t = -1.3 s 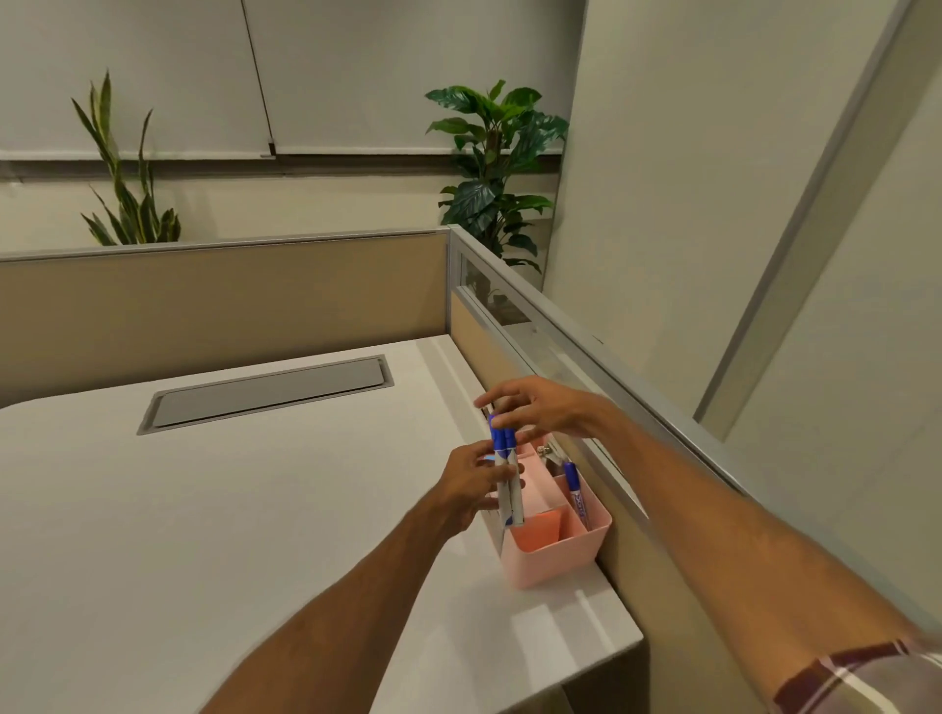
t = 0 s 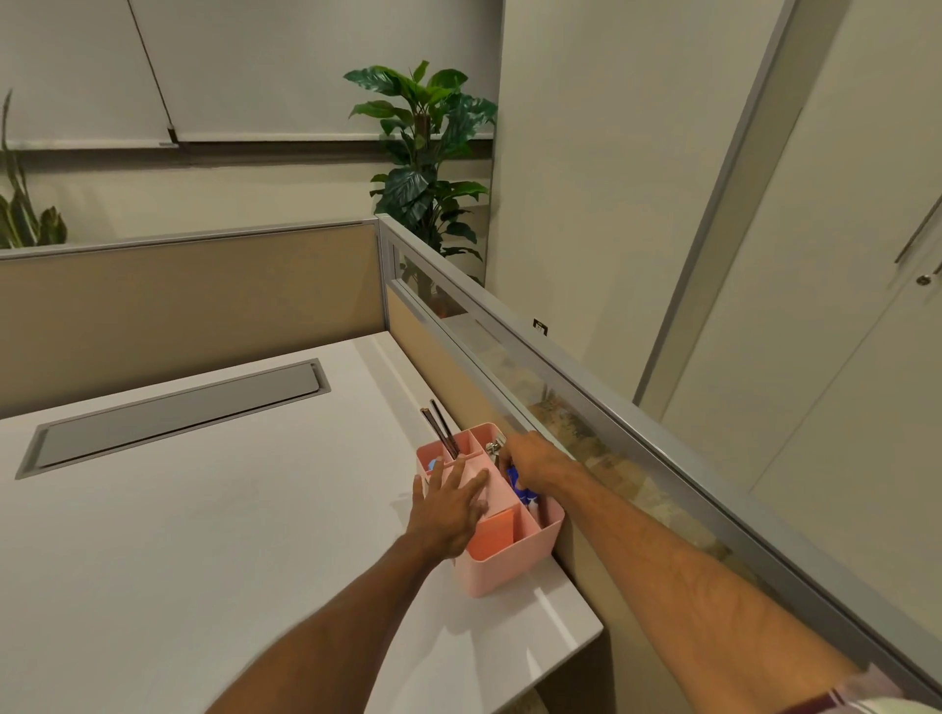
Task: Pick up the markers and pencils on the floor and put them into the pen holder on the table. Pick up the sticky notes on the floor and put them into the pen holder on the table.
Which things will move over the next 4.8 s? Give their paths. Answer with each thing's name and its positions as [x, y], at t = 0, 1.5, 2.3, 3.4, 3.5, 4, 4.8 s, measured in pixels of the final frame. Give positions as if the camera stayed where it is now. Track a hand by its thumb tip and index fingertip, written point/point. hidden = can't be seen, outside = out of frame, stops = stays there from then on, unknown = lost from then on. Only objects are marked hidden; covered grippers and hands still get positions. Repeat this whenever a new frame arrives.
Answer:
bunch of blue-capped markers: [523, 489] [503, 529] stops
left hand: [489, 497]/[483, 464] outside outside outside outside outside outside
right hand: [513, 472]/[508, 469] outside outside outside outside outside outside

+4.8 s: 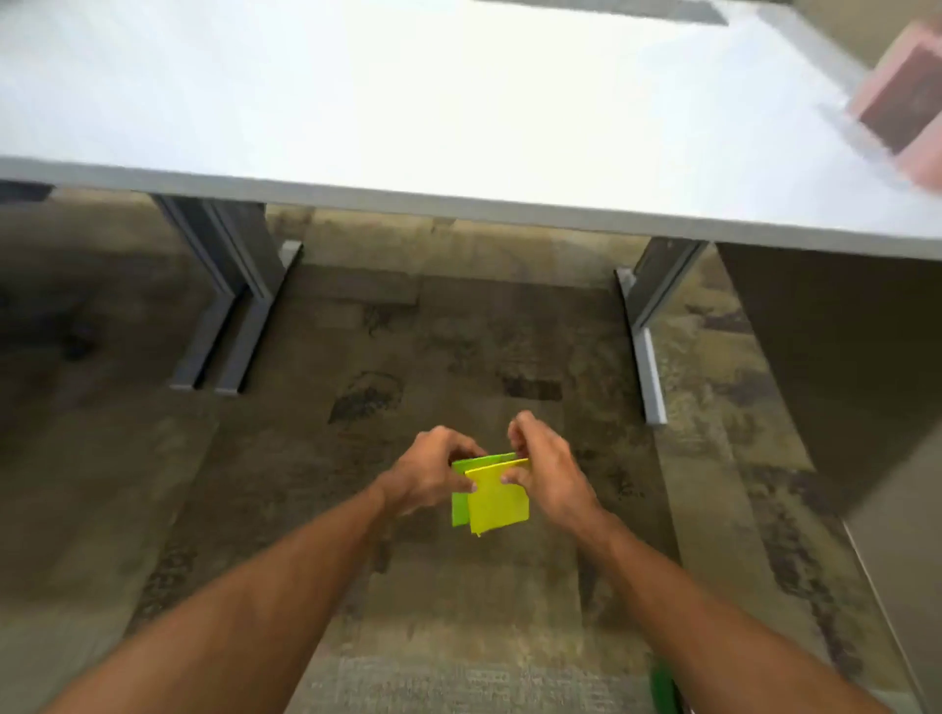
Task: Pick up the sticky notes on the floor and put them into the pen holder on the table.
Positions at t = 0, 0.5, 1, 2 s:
green sticky note pad: [471, 487] [922, 45] hidden hidden
yellow sticky note pad: [497, 498] [669, 274] outside outside
left hand: [472, 489]/[487, 461] [639, 202]/[663, 175] outside outside
right hand: [513, 481]/[513, 444] [704, 209]/[708, 187] outside outside

